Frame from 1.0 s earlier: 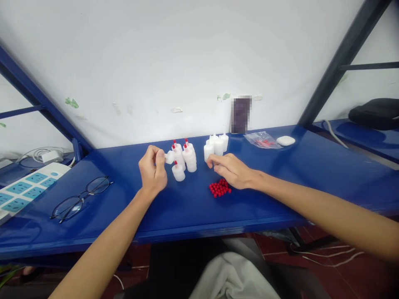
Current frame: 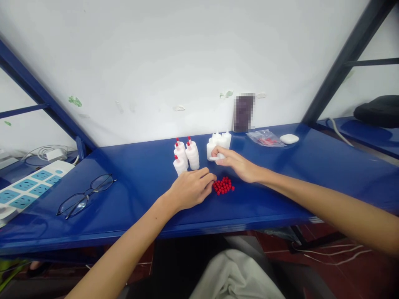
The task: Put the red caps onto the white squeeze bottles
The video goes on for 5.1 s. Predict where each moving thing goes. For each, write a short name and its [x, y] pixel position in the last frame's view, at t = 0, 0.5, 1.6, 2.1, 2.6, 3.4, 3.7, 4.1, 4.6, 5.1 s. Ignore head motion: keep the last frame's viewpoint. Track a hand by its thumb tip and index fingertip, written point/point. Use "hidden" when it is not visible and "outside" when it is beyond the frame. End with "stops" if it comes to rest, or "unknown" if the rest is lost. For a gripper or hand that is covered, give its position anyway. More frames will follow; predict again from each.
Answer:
white nozzle lid: [218, 156] [224, 158] [213, 165] [192, 158] [172, 152] [176, 159] stops
white nozzle lid: hidden hidden hidden hidden [221, 145] [217, 163] [217, 164] [216, 165] [219, 165] [220, 159]
small red cap: hidden hidden [206, 169] [183, 158] [163, 147] [173, 153] stops
left hand: [212, 183]/[214, 181] [210, 186]/[211, 184] [203, 173]/[205, 170] [208, 178]/[212, 174] [169, 146]/[166, 150] [208, 186]/[211, 183] [210, 189]/[221, 183] [210, 188]/[218, 185] [202, 183]/[194, 192] [202, 192]/[191, 194]
right hand: [217, 160]/[218, 161] [211, 167]/[220, 161] [211, 169]/[206, 168] [209, 179]/[207, 178] [219, 151]/[213, 139] [215, 152]/[212, 152] [214, 155]/[211, 156] [213, 156]/[210, 157] [213, 160]/[211, 159] [213, 162]/[211, 160]

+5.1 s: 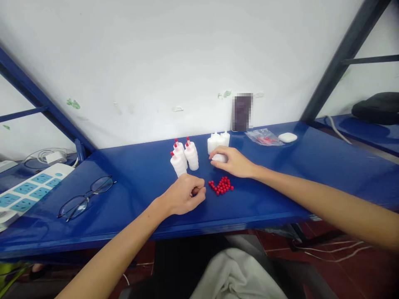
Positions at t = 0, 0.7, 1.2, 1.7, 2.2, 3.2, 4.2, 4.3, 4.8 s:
white nozzle lid: [219, 159] [219, 160] [218, 161] [218, 161] [218, 162] [221, 169] [221, 175] [220, 175] [222, 160]
small red cap: hidden hidden hidden hidden [214, 190] [209, 174] hidden hidden hidden
left hand: [201, 192]/[191, 195] [211, 190]/[211, 181] [216, 194]/[208, 186] [219, 192]/[205, 188] [218, 193]/[205, 190] [212, 177]/[202, 186] [218, 183]/[208, 185] [217, 182]/[208, 185] [217, 188]/[205, 193]
right hand: [213, 162]/[210, 160] [212, 164]/[209, 163] [212, 164]/[209, 163] [212, 165]/[210, 164] [212, 166]/[210, 165] [215, 175]/[216, 174] [209, 184]/[222, 181] [209, 183]/[220, 181] [214, 163]/[217, 164]

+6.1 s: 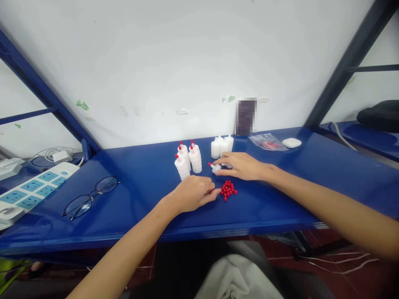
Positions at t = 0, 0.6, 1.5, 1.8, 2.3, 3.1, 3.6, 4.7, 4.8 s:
white nozzle lid: [216, 169] [218, 176] [220, 176] [220, 176] [220, 176] [220, 176] [220, 176] hidden hidden
white nozzle lid: hidden [229, 174] hidden hidden [226, 160] [219, 162] [220, 172] stops
small red cap: [211, 164] [214, 166] [220, 169] [220, 169] [220, 169] [220, 169] hidden hidden hidden
left hand: [220, 191]/[206, 197] [220, 185]/[206, 190] [223, 189]/[207, 189] [222, 191]/[207, 191] [221, 191]/[207, 193] [220, 189]/[206, 193] [219, 188]/[205, 192] [222, 195]/[208, 192] [222, 194]/[209, 191]
right hand: [216, 174]/[213, 166] [222, 176]/[226, 182] [225, 170]/[236, 178] [225, 158]/[227, 165] [224, 152]/[217, 162] [220, 160]/[216, 162] [219, 164]/[218, 162] [216, 197]/[216, 185] [216, 196]/[217, 184]

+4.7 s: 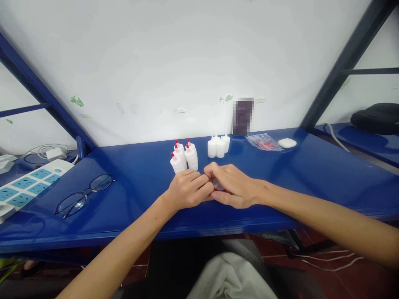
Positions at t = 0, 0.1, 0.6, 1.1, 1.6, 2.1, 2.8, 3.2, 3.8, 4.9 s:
white nozzle lid: [217, 183] [217, 183] [221, 174] [224, 166] [227, 160] [222, 156] [216, 167] stops
white nozzle lid: hidden hidden hidden hidden hidden hidden hidden [224, 158] [241, 159] [219, 191]
small red cap: hidden hidden hidden [228, 152] hidden hidden [217, 160] stops
left hand: [217, 194]/[203, 190] [217, 193]/[204, 190] [218, 189]/[202, 186] [215, 188]/[201, 188] [214, 186]/[201, 189] [214, 186]/[201, 188] [213, 184]/[200, 187] [213, 185]/[200, 188] [214, 183]/[200, 186] [220, 198]/[205, 191]
right hand: [210, 196]/[211, 184] [210, 195]/[211, 183] [225, 166]/[225, 166] [226, 157]/[220, 158] [223, 150]/[224, 163] [221, 148]/[212, 153] [223, 154]/[224, 157] [223, 163]/[217, 157] [229, 161]/[234, 165] [215, 200]/[217, 197]

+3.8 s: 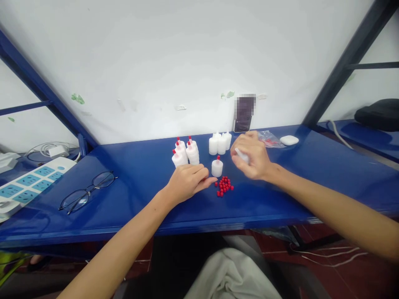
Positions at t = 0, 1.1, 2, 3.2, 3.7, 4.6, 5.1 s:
white nozzle lid: [243, 156] [220, 188] [224, 182] [222, 150] [215, 160] stops
small red cap: hidden hidden hidden [224, 142] [215, 152] stops
left hand: [215, 180]/[201, 183] [222, 195]/[206, 188] [222, 190]/[205, 188] [215, 182]/[205, 178] [211, 175]/[213, 170] [211, 177]/[215, 172] [213, 180]/[219, 168]
right hand: [230, 158]/[235, 162] [217, 197]/[218, 194] [212, 189]/[229, 194] [221, 156]/[218, 154] [216, 168]/[211, 159] [216, 171]/[219, 178] [222, 170]/[234, 174]

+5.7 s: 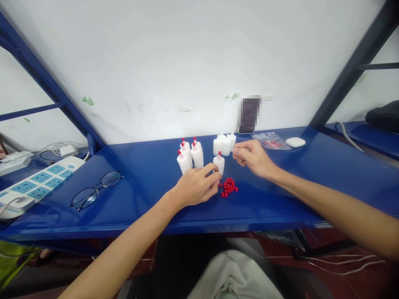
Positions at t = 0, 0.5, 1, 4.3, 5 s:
white nozzle lid: hidden hidden [220, 149] [206, 155] [206, 155]
small red cap: hidden hidden [225, 140] [206, 147] [206, 147]
left hand: [217, 182]/[219, 180] [217, 187]/[215, 188] [218, 194]/[209, 196] [187, 208]/[203, 209] [185, 176]/[185, 181]
right hand: [232, 151]/[242, 162] [228, 149]/[239, 161] [222, 153]/[217, 145] [217, 170]/[212, 164] [218, 163]/[212, 160]

